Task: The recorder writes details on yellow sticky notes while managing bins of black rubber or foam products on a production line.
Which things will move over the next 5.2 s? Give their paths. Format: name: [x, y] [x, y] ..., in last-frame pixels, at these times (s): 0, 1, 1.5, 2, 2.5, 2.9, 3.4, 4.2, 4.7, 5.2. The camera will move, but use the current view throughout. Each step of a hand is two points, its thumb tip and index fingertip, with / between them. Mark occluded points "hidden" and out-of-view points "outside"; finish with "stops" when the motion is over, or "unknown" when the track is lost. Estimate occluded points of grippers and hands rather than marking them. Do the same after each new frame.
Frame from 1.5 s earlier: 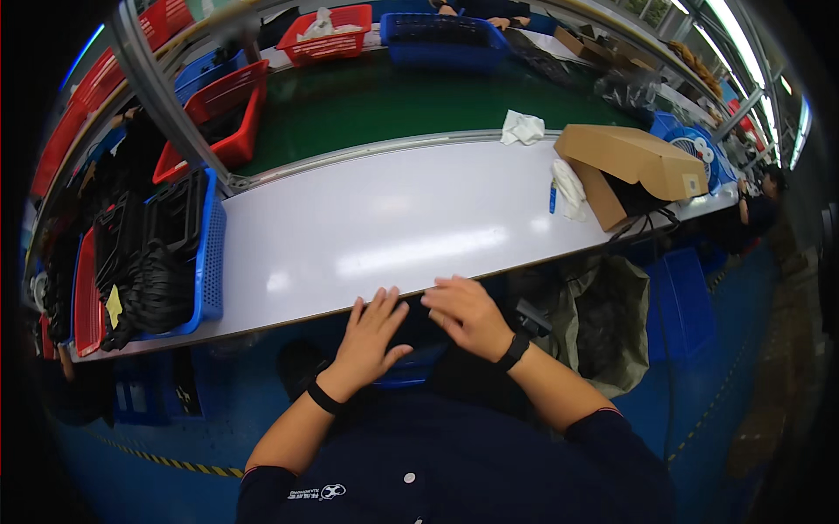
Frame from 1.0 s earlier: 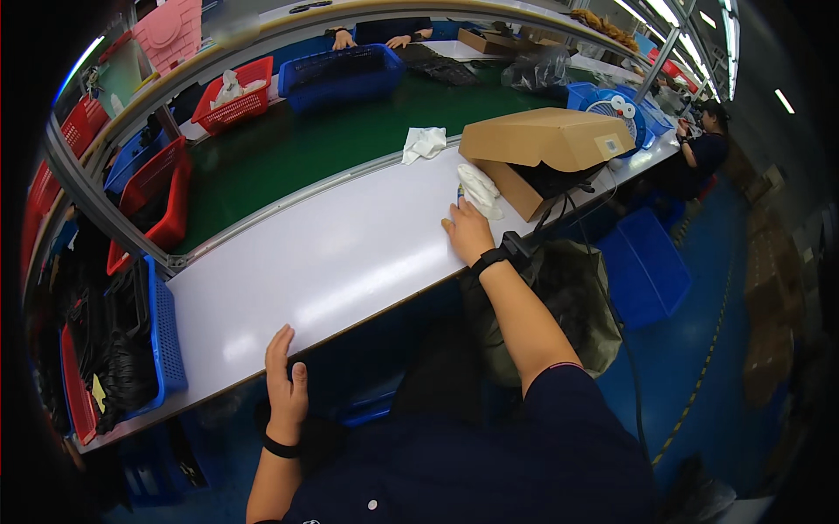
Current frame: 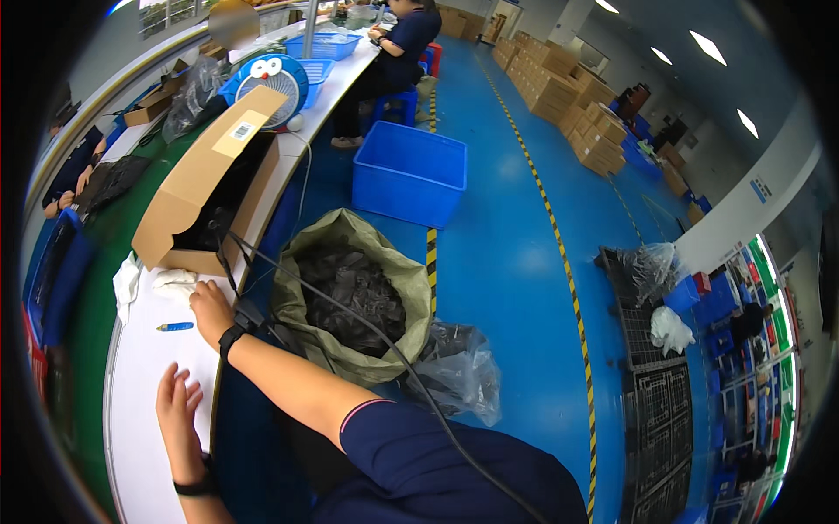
small blue craft knife: [176, 326] [176, 326] [176, 326] [176, 326] [176, 326] [176, 326] [176, 326] [176, 326] [172, 312] [166, 373]
left hand: [181, 378]/[177, 363] [174, 306]/[182, 315] [197, 300]/[203, 302] [154, 311]/[157, 314] [96, 454]/[86, 431] unknown
right hand: [199, 299]/[200, 301] [192, 319]/[191, 316] [204, 305]/[200, 300] [194, 315]/[189, 294] [207, 499]/[188, 469] outside outside/[169, 499] outside [178, 317]/[179, 314] [177, 373]/[157, 364]

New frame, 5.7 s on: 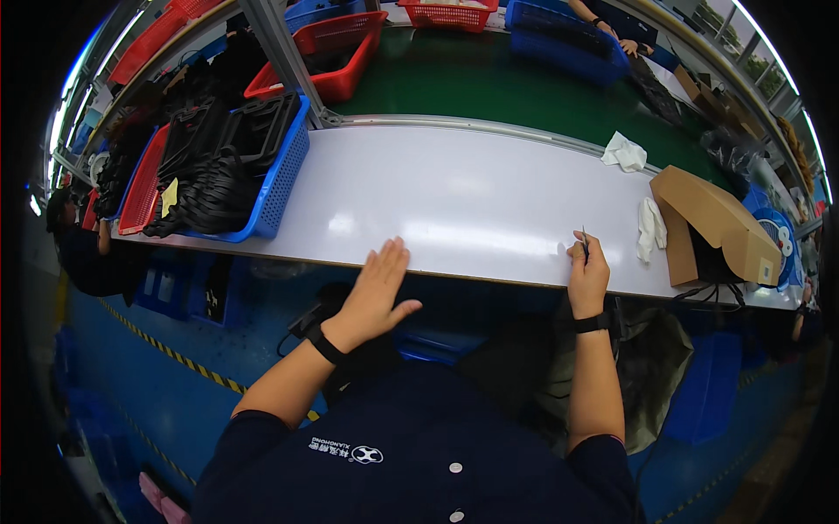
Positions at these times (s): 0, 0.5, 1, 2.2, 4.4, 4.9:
left hand: [412, 309]/[406, 269] [448, 366]/[462, 345] [445, 355]/[456, 341] [373, 223]/[366, 198] [365, 221]/[370, 209] [363, 223]/[368, 210]
right hand: [579, 245]/[577, 235] [579, 242]/[577, 232] [577, 241]/[581, 240] [591, 235]/[593, 237] stops

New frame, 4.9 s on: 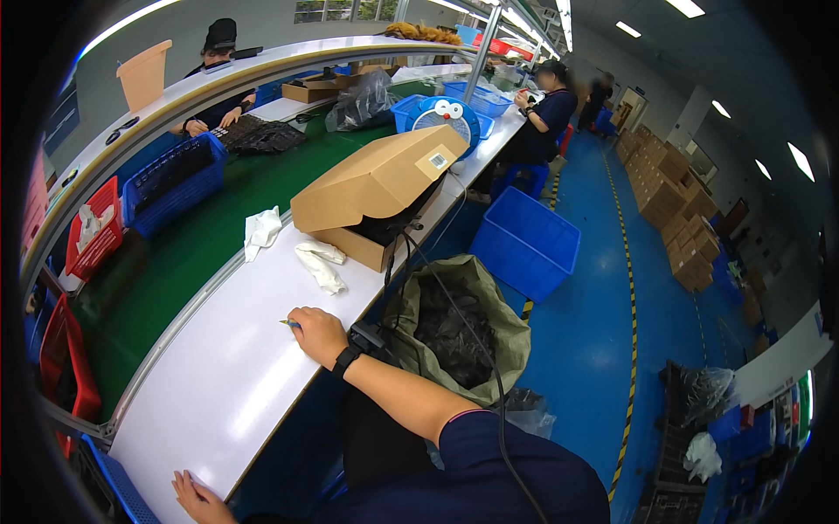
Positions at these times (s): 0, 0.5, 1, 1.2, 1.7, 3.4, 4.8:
small blue craft knife: [291, 324] [292, 323] [294, 322] [300, 323] [297, 320] [295, 348] [311, 380]
left hand: [193, 484]/[186, 472] [193, 484]/[188, 473] [196, 490]/[188, 477] [199, 490]/[191, 476] [195, 488]/[188, 475] [196, 495]/[180, 480] [220, 504]/[193, 488]
right hand: [294, 325]/[296, 322] [296, 325]/[296, 321] [296, 324]/[296, 320] [300, 322]/[300, 319] [297, 321]/[298, 317] [300, 348]/[293, 338] [317, 376]/[304, 374]

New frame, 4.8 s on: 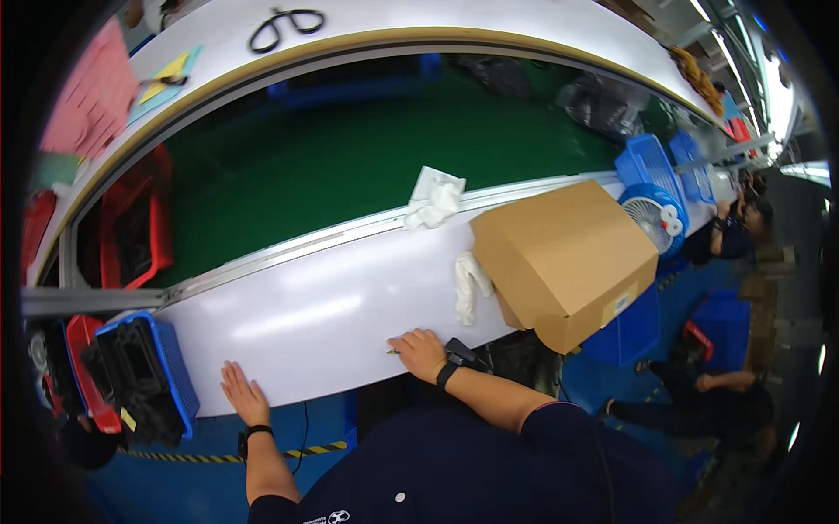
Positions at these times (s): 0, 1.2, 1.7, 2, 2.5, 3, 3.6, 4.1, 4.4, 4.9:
left hand: [251, 382]/[233, 362] [406, 460]/[394, 455] [405, 466]/[399, 462] [413, 459]/[406, 456] [426, 455]/[417, 449] [415, 455]/[422, 449] [420, 448]/[419, 443] [420, 446]/[412, 442] [422, 446]/[413, 441] [416, 442]/[410, 436]
right hand: [401, 351]/[392, 343] [426, 218]/[429, 208] [416, 198]/[420, 183] [406, 191]/[410, 175] [365, 212]/[367, 193] [363, 227]/[367, 206] unknown

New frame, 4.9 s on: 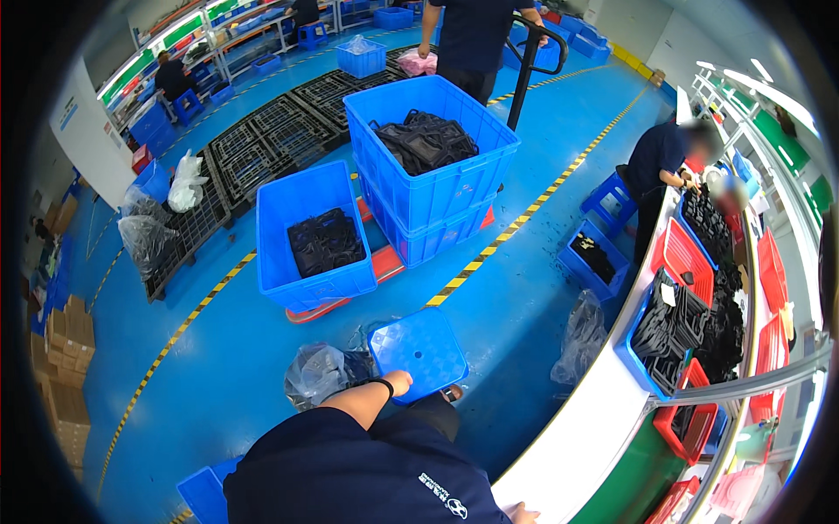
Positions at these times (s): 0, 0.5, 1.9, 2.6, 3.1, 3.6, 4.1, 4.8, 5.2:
blue plastic stool: [418, 354] [422, 348] [420, 353] [422, 356] [426, 356] [429, 355] [434, 355] [466, 361] [466, 361]
left hand: [405, 386]/[410, 385] [450, 336]/[453, 334] [421, 373]/[422, 377] [431, 373]/[428, 380] [423, 372]/[424, 376] [428, 375]/[427, 379] [430, 368]/[433, 372] [499, 329]/[499, 329] [539, 297]/[535, 303]

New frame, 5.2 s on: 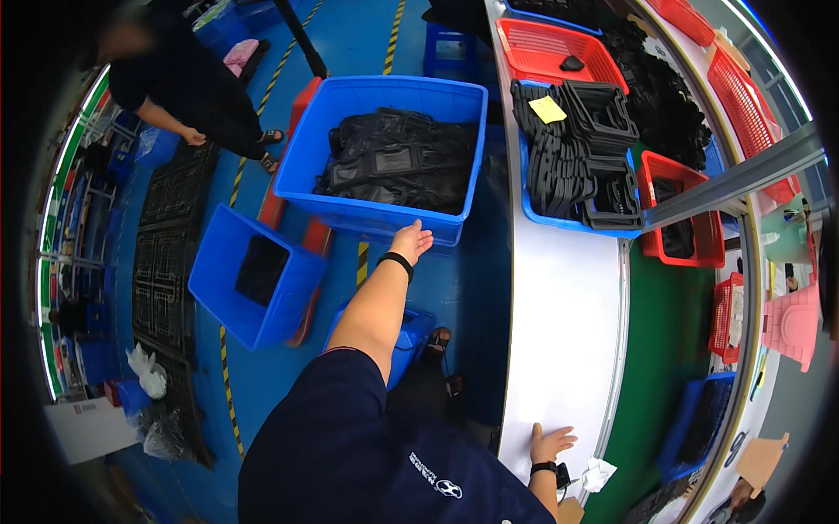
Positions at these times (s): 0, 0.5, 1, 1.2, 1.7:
large blue bin of black parts: [389, 152] [393, 149] [390, 144] [387, 132] [385, 129]
left hand: [419, 219]/[423, 225] [419, 207]/[427, 219] [403, 191]/[406, 195] [399, 167]/[403, 171] [395, 133]/[396, 136]

